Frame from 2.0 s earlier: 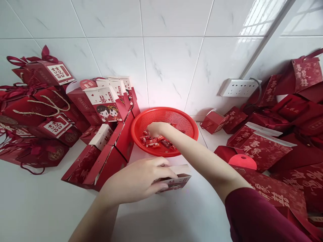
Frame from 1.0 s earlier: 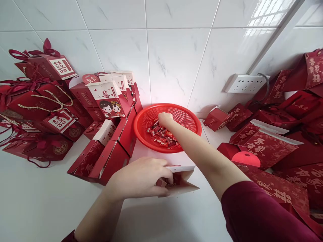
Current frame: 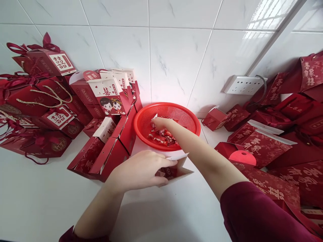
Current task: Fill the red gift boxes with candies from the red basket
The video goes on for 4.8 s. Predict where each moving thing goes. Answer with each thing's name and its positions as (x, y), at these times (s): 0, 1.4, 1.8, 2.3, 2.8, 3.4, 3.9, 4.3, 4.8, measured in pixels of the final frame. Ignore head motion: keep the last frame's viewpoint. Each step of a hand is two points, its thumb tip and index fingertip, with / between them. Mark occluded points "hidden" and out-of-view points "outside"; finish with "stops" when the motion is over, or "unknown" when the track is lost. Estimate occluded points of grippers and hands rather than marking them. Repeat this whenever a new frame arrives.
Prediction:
red and white wrapped candy: hidden (169, 132) (171, 139) (171, 128) hidden hidden hidden hidden hidden
orange-red wrapped candy: hidden hidden hidden hidden hidden hidden (171, 131) (174, 135) (177, 139)
right hand: (152, 129)/(152, 127) (177, 131)/(176, 139) (182, 137)/(183, 145) (180, 128)/(181, 136) (167, 118)/(169, 116) (168, 119)/(166, 119) (178, 129)/(178, 131) (175, 142)/(175, 148) (176, 143)/(179, 152)

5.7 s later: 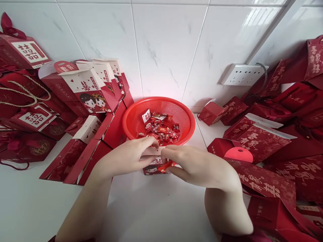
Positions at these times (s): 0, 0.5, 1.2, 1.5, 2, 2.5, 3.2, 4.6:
red and cream gift box with cartoon couple: (154, 163) (156, 166) (158, 179) (153, 176) (159, 171) (161, 171) (160, 174) (82, 101)
orange-red wrapped candy: (166, 166) (170, 175) (169, 167) hidden hidden hidden hidden hidden
left hand: (157, 158)/(158, 152) (153, 151)/(144, 159) (156, 186)/(157, 171) (147, 177)/(151, 167) (154, 174)/(155, 166) unknown
right hand: (170, 167)/(164, 168) (174, 172)/(169, 177) (170, 169)/(169, 169) (167, 172)/(161, 168) (173, 167)/(166, 158) (177, 157)/(179, 164) (167, 155)/(179, 165) (96, 115)/(106, 105)

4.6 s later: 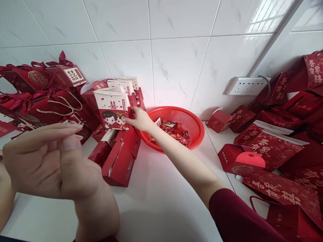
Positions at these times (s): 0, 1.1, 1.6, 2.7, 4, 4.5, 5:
left hand: (79, 137)/(79, 136) (127, 138)/(127, 148) (130, 139)/(130, 141) (138, 142)/(137, 136) (161, 155)/(160, 145) (163, 147)/(167, 149) (164, 147)/(166, 145)
right hand: (122, 120)/(129, 112) (120, 114)/(127, 108) (120, 117)/(126, 112) (151, 116)/(152, 113) (190, 133)/(190, 134) (199, 128)/(192, 128) (251, 145)/(238, 137)

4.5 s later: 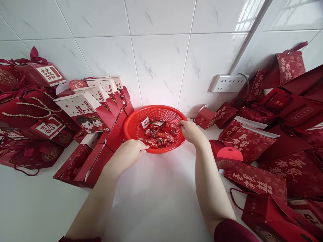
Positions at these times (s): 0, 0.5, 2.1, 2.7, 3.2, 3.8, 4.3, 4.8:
red gift box with rounded flaps and white interior: (225, 153) (223, 153) (167, 175) (166, 171) (165, 166) (178, 166) (185, 191) (164, 178)
right hand: (183, 127)/(176, 127) (230, 142)/(220, 135) (165, 158)/(172, 159) (167, 159)/(164, 139) (184, 152)/(176, 144) (204, 147)/(212, 146) (202, 150)/(196, 141) (187, 152)/(182, 150)

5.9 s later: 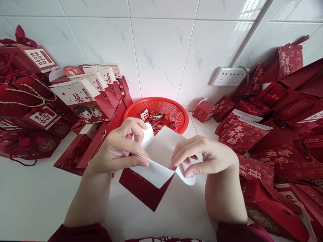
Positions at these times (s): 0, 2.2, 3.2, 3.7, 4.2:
red gift box with rounded flaps and white interior: (154, 167) (160, 159) (159, 163) (163, 166) (163, 166)
red candy with white polka dots: hidden hidden hidden (159, 126) (158, 138)
left hand: (150, 162)/(151, 161) (142, 152)/(153, 154) (153, 170)/(159, 152) (159, 157)/(155, 157) (154, 128)/(154, 139)
right hand: (186, 178)/(172, 173) (175, 156)/(174, 162) (160, 130)/(161, 126) (161, 123)/(162, 122) (170, 136)/(167, 145)

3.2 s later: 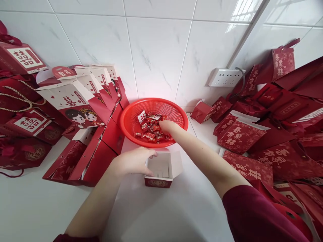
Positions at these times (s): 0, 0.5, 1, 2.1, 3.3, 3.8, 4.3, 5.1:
red candy with white polka dots: hidden (159, 130) (158, 142) (162, 140) (164, 173) stops
left hand: (154, 176)/(159, 157) (160, 164)/(157, 163) (156, 134)/(155, 144) (163, 142)/(161, 146) (147, 143)/(150, 141) (147, 144)/(149, 144) (147, 144)/(150, 144) (156, 133)/(152, 144)
right hand: (159, 133)/(160, 129) (162, 127)/(162, 125) (173, 141)/(171, 152) (167, 143)/(166, 138) (176, 132)/(174, 133) unknown

